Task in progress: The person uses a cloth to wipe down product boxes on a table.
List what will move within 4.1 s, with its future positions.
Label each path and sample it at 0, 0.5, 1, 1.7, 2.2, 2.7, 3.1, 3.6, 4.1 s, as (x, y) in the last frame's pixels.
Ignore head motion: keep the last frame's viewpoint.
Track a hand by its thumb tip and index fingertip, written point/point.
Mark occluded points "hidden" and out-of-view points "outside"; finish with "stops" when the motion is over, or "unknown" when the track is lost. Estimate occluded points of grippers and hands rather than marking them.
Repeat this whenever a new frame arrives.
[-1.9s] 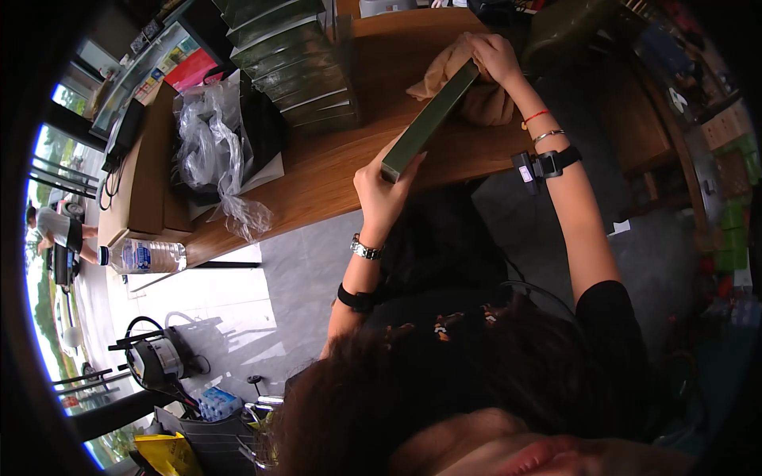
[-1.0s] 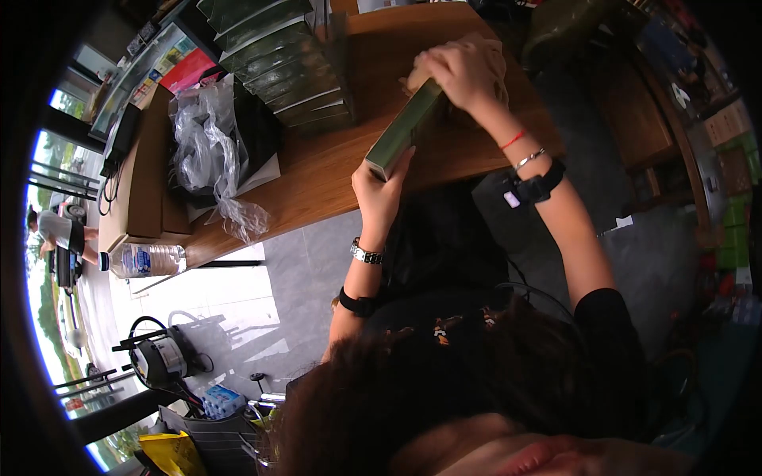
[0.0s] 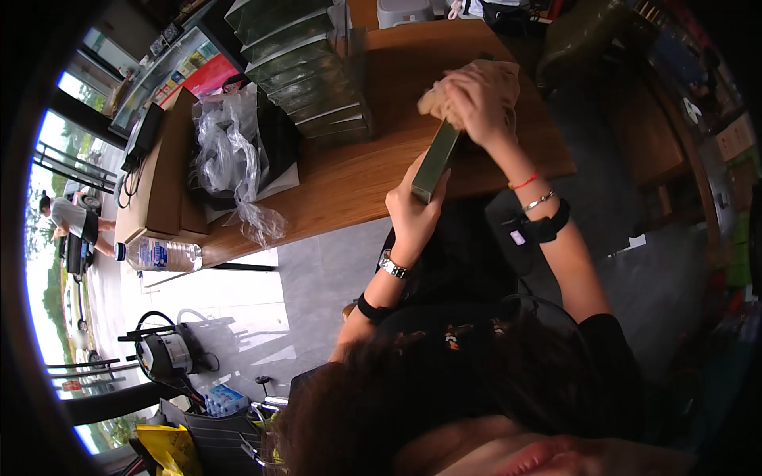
tan cloth: (476, 90) (463, 93) (483, 131) (460, 118) (458, 156) (514, 131) (441, 145) (519, 130) (478, 150)
long green and white product box: (448, 138) (450, 145) (456, 112) (498, 181) (493, 178) (450, 145) (453, 149) (459, 153) (450, 181)
left hand: (440, 175)/(430, 150) (445, 187)/(433, 169) (442, 181)/(436, 163) (445, 174)/(458, 142) (419, 142)/(413, 105) (402, 169)/(381, 149) (392, 165)/(372, 166) (419, 173)/(386, 161) (418, 215)/(375, 193)
right hand: (436, 94)/(434, 98) (472, 51)/(471, 62) (423, 186)/(411, 161) (447, 128)/(456, 70) (455, 151)/(416, 123) (528, 125)/(525, 125) (377, 165)/(395, 141) (503, 88)/(512, 103) (458, 139)/(472, 140)

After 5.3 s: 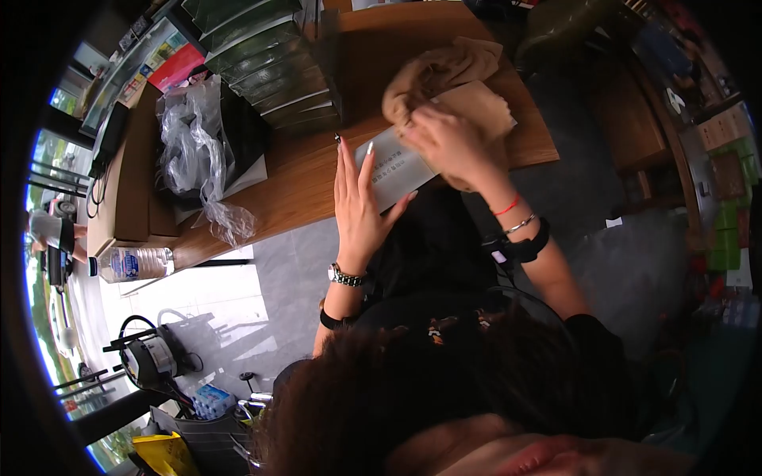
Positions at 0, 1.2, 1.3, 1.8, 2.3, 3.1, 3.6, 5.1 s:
tan cloth: (450, 98) (444, 102) (467, 92) (565, 29) (438, 110) (453, 102) (469, 104) (478, 79)
long green and white product box: (426, 152) (434, 149) (433, 147) (438, 142) (430, 148) (433, 148) (419, 147) (422, 114)
left hand: (408, 192)/(371, 144) (402, 196)/(382, 143) (404, 195)/(389, 148) (406, 194)/(392, 151) (408, 194)/(382, 141) (409, 194)/(380, 143) (403, 202)/(395, 155) (392, 154)/(362, 148)
right hand: (404, 129)/(416, 125) (401, 126)/(413, 83) (437, 100)/(459, 67) (607, 11)/outside (406, 126)/(403, 106) (431, 138)/(430, 115) (476, 101)/(468, 84) (498, 53)/(500, 48)

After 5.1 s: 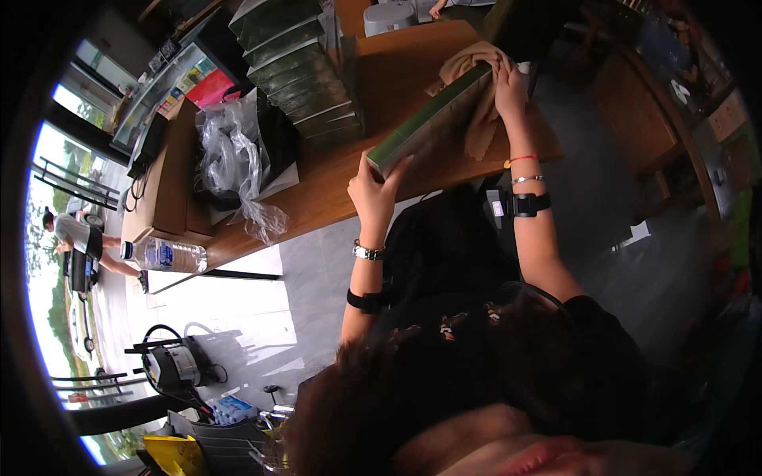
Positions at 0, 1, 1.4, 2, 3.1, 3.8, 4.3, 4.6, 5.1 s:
tan cloth: (479, 86) (492, 104) (489, 106) (486, 100) (486, 107) stops
long green and white product box: (433, 121) (413, 143) (419, 146) (418, 146) (416, 144) (416, 144) (416, 144) (416, 144) (419, 151)
left hand: (407, 153)/(382, 150) (378, 203)/(378, 176) (395, 194)/(384, 174) (418, 220)/(388, 172) (426, 190)/(389, 170) (425, 193)/(389, 170) (427, 191)/(389, 170) (426, 193)/(388, 170) (410, 233)/(392, 181)
right hand: (495, 62)/(498, 57) (475, 115)/(479, 90) stops

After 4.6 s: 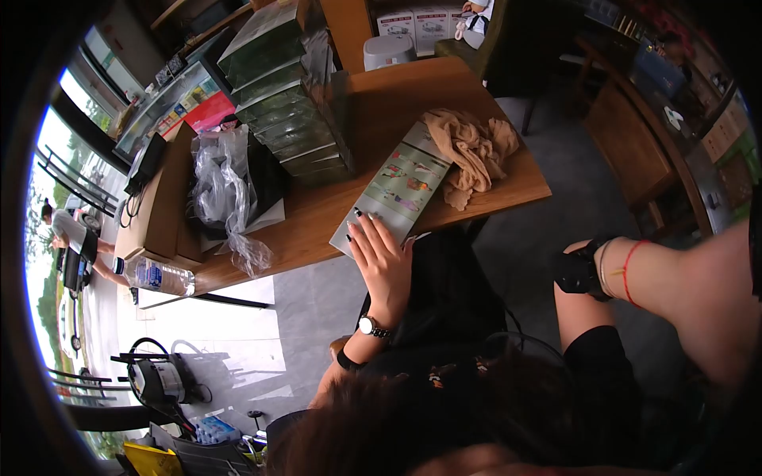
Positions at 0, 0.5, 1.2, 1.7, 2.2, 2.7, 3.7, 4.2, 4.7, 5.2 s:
tan cloth: (470, 150) (474, 155) (502, 151) (501, 152) (500, 152) (520, 149) (507, 154) (471, 169) (456, 160) (462, 156)
long green and white product box: (399, 188) (400, 196) (385, 132) (381, 125) stops
long green and white product box: (260, 38) (260, 38) (260, 38) (272, 20) (275, 13) (430, 184) (444, 182) (451, 186) (450, 179) (445, 180)
left hand: (407, 237)/(370, 214) (389, 277)/(373, 225) (420, 179)/(384, 154) (303, 12)/(230, 15) (301, 13)/outside (417, 244)/(420, 217) (421, 233)/(389, 163) (422, 233)/(380, 163) (423, 231)/(390, 163) (423, 227)/(411, 176)

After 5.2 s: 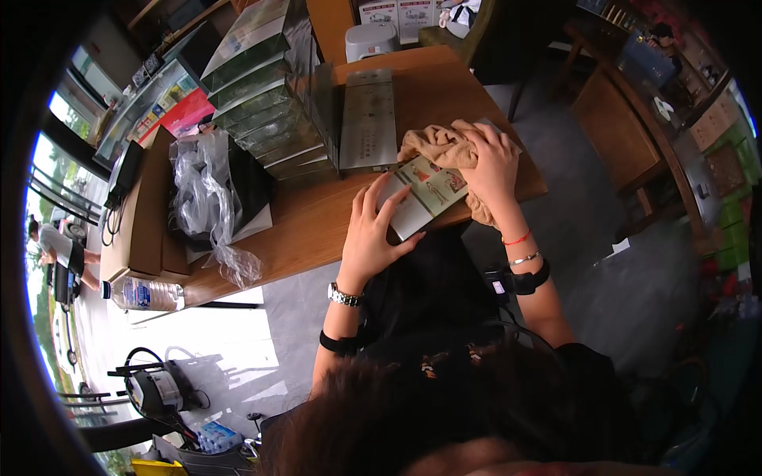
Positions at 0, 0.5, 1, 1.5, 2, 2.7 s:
tan cloth: (455, 155) (466, 159) (466, 159) (466, 159) (466, 159) (455, 178)
right hand: (457, 164)/(457, 129) (574, 452)/outside unknown

